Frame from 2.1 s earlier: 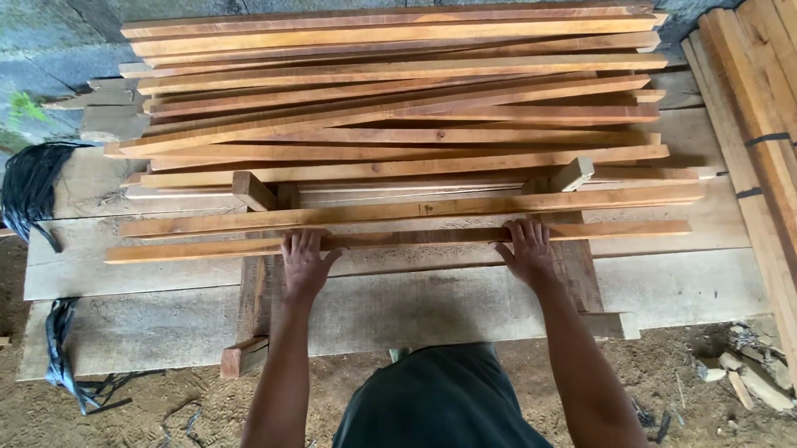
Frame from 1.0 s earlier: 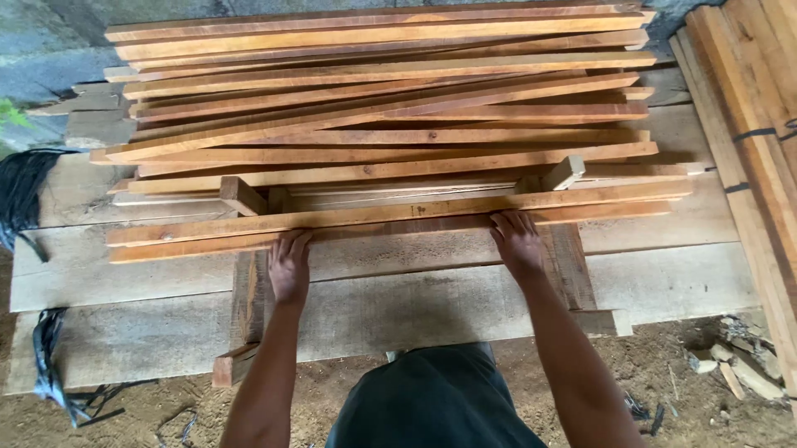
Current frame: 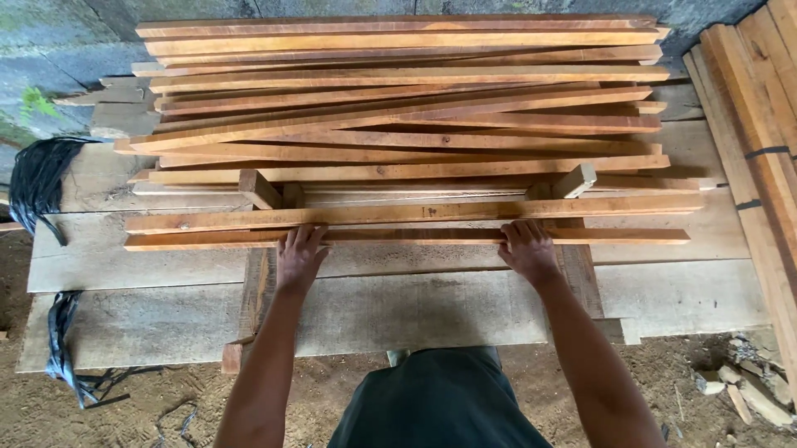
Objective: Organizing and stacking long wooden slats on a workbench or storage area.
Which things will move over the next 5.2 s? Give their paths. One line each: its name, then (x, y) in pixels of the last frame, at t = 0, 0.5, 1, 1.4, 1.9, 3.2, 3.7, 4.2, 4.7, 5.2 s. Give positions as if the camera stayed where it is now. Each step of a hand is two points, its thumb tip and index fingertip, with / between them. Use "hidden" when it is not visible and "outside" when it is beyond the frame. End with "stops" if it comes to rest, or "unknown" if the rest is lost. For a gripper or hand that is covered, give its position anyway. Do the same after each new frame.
orange-brown wooden slat: (406, 236) (406, 238) (406, 205) (410, 210) (406, 203) (404, 209) stops
orange slat with black marking: (416, 213) (416, 213) (416, 213) (416, 213) (416, 213) (416, 213) (417, 233) (420, 231) (422, 208) (419, 210)
left hand: (327, 251)/(325, 230) (326, 250)/(327, 230) (326, 220)/(322, 199) (329, 228)/(323, 205) (313, 226)/(313, 207) (315, 222)/(318, 208) (329, 254)/(322, 230) (324, 247)/(320, 227) (320, 220)/(319, 208) (323, 228)/(315, 200)
right hand: (502, 240)/(504, 231) (495, 244)/(499, 227) (508, 212)/(514, 191) (502, 220)/(509, 198) (508, 217)/(507, 194) (502, 214)/(501, 200) (493, 247)/(500, 222) (502, 240)/(504, 222) (506, 215)/(504, 197) (503, 223)/(509, 194)

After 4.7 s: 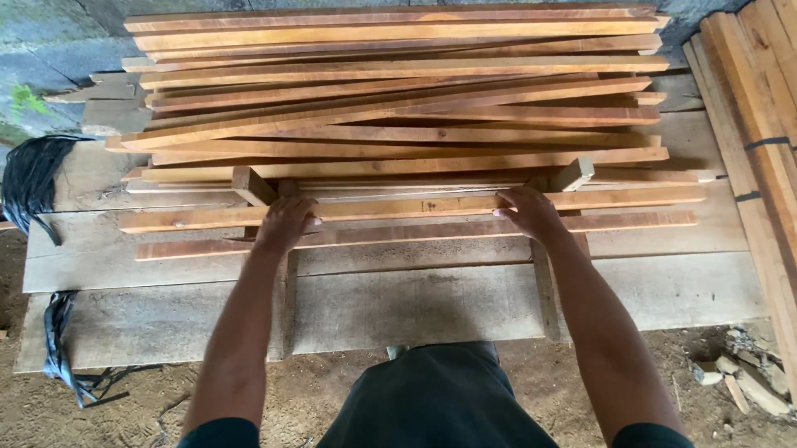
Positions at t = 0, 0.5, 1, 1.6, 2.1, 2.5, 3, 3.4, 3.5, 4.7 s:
orange slat with black marking: (415, 207) (411, 208) (414, 232) (415, 252) stops
pinkish-brown wooden slat: (416, 233) (416, 233) (416, 233) (416, 233) (412, 208) (411, 201) (415, 200) (415, 200) (413, 212) (412, 209)
left hand: (312, 219)/(311, 207) (315, 226)/(307, 199) (301, 238)/(305, 223) (311, 248)/(308, 228) (309, 224)/(307, 209) (311, 219)/(311, 202) (318, 221)/(308, 195) (315, 221)/(308, 199) (310, 222)/(306, 197) (323, 224)/(307, 207)
right hand: (500, 212)/(498, 193) (497, 221)/(503, 191) (511, 233)/(509, 217) (507, 234)/(507, 215) (514, 218)/(515, 201) (512, 209)/(510, 191) (497, 214)/(506, 183) (503, 211)/(507, 188) (509, 214)/(511, 195) (488, 217)/(503, 195)

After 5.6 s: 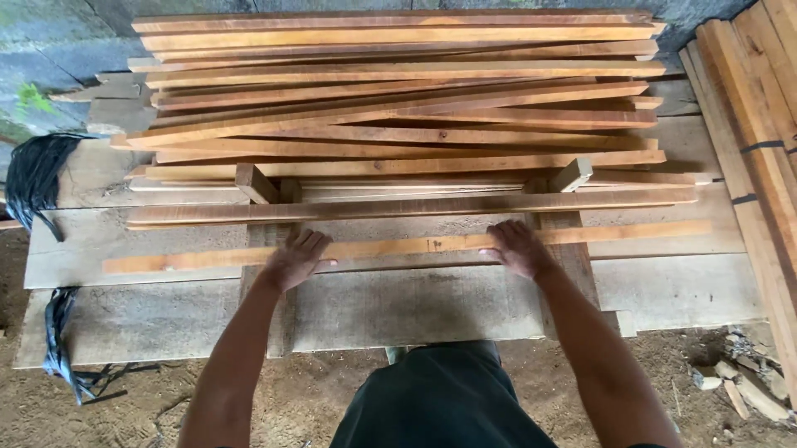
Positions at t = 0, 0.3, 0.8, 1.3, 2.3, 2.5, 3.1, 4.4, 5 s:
orange slat with black marking: (413, 245) (415, 201) (413, 208) (419, 212) (415, 203) stops
left hand: (332, 259)/(327, 239) (330, 215)/(321, 198) (334, 229)/(321, 208) (350, 229)/(347, 204) (330, 226)/(316, 208) (378, 223)/(356, 212) (377, 202)/(358, 211) (357, 181)/(353, 192) (344, 151)/(343, 153)
right hand: (485, 249)/(490, 229) (486, 210)/(492, 191) (477, 222)/(484, 197) (493, 224)/(485, 202) (481, 220)/(490, 205) (449, 222)/(470, 215) (450, 199)/(477, 216) (454, 167)/(466, 188) (477, 138)/(485, 154)

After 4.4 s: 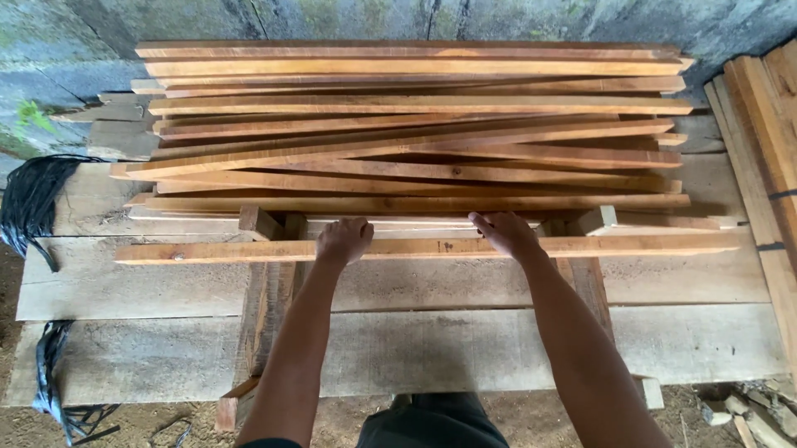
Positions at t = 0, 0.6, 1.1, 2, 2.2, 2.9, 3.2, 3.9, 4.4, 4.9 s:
pale yellow wooden slat: (420, 103) (420, 103) (405, 116) (402, 148) (403, 114) stops
long golden-orange wooden slat: (402, 144) (402, 144) (402, 144) (402, 144) (402, 144) (408, 171) (408, 171) (410, 181) (413, 192) (413, 192)
shorter reddish-brown wooden slat: (386, 134) (386, 134) (386, 134) (386, 134) (386, 134) (386, 134) (386, 134) (386, 134) (399, 155) (401, 163)
left hand: (367, 230)/(362, 238) (354, 196)/(352, 197) (341, 130)/(330, 105) (320, 145)/(321, 135) (302, 124)/(291, 115) (333, 194)/(332, 169) (331, 195)/(328, 177) (332, 188)/(327, 167) (336, 184)/(330, 163) (333, 176)/(323, 160)
right hand: (468, 220)/(478, 239) (491, 189)/(498, 203) (482, 131)/(496, 104) (504, 158)/(509, 134) (510, 124)/(528, 113) (474, 176)/(479, 157) (477, 177)/(486, 156) (480, 170)/(487, 155) (478, 170)/(482, 153) (500, 169)/(500, 150)

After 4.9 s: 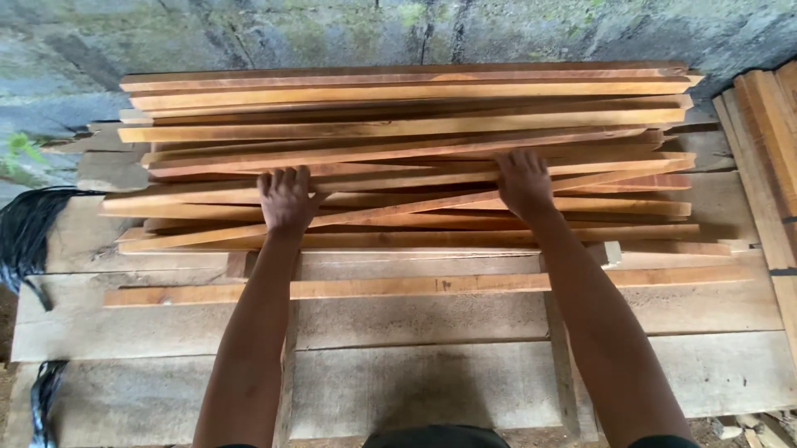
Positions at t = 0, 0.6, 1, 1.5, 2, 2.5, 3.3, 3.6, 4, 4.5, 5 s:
shorter reddish-brown wooden slat: (389, 180) (410, 275) (402, 340) (407, 340) (412, 323) (414, 313) stops
left hand: (318, 191)/(306, 175) (329, 264)/(303, 248) (336, 331)/(319, 311) (338, 334)/(326, 311) (331, 314)/(323, 304) (321, 318)/(318, 303) (320, 303)/(318, 296) (328, 299)/(324, 289) (346, 307)/(344, 263) (362, 300)/(350, 265) (357, 278)/(344, 258)
right hand: (500, 180)/(500, 159) (514, 260)/(540, 235) (493, 327)/(513, 306) (493, 329)/(503, 307) (505, 309)/(514, 296) (513, 308)/(516, 297) (507, 301)/(516, 288) (510, 303)/(526, 270) (505, 309)/(504, 262) (493, 293)/(502, 262) (503, 261)/(507, 262)

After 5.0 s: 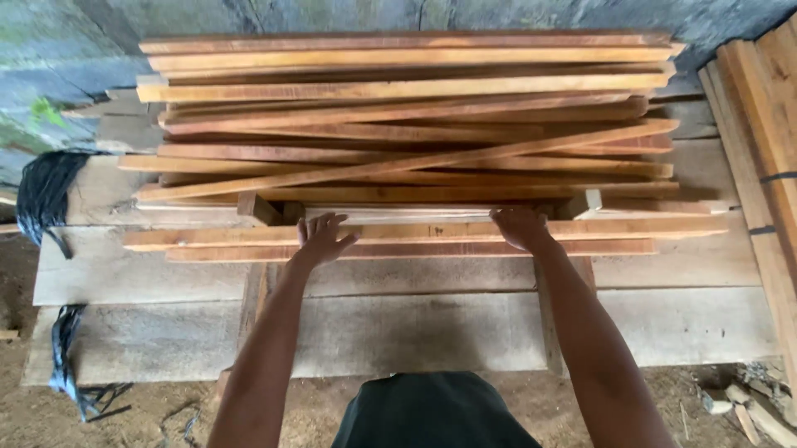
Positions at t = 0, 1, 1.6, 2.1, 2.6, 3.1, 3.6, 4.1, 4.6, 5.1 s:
long golden-orange wooden slat: (408, 162) (415, 181) (413, 183) (395, 212) (389, 279) (392, 277) (395, 256) (393, 254) (397, 259) (401, 263)
left hand: (357, 235)/(345, 219) (345, 205)/(333, 184) (333, 197)/(329, 186) (329, 227)/(303, 203) (324, 291)/(312, 272) (317, 288)/(318, 268) (315, 269)/(309, 255) (321, 267)/(313, 251) (345, 274)/(339, 234) (349, 275)/(343, 238)
right hand: (495, 216)/(500, 221) (483, 188)/(494, 169) (503, 193)/(510, 174) (502, 223)/(517, 195) (487, 283)/(497, 264) (490, 280)/(492, 264) (485, 262)/(491, 251) (486, 260)/(497, 241) (480, 273)/(479, 228) (466, 249)/(476, 240)

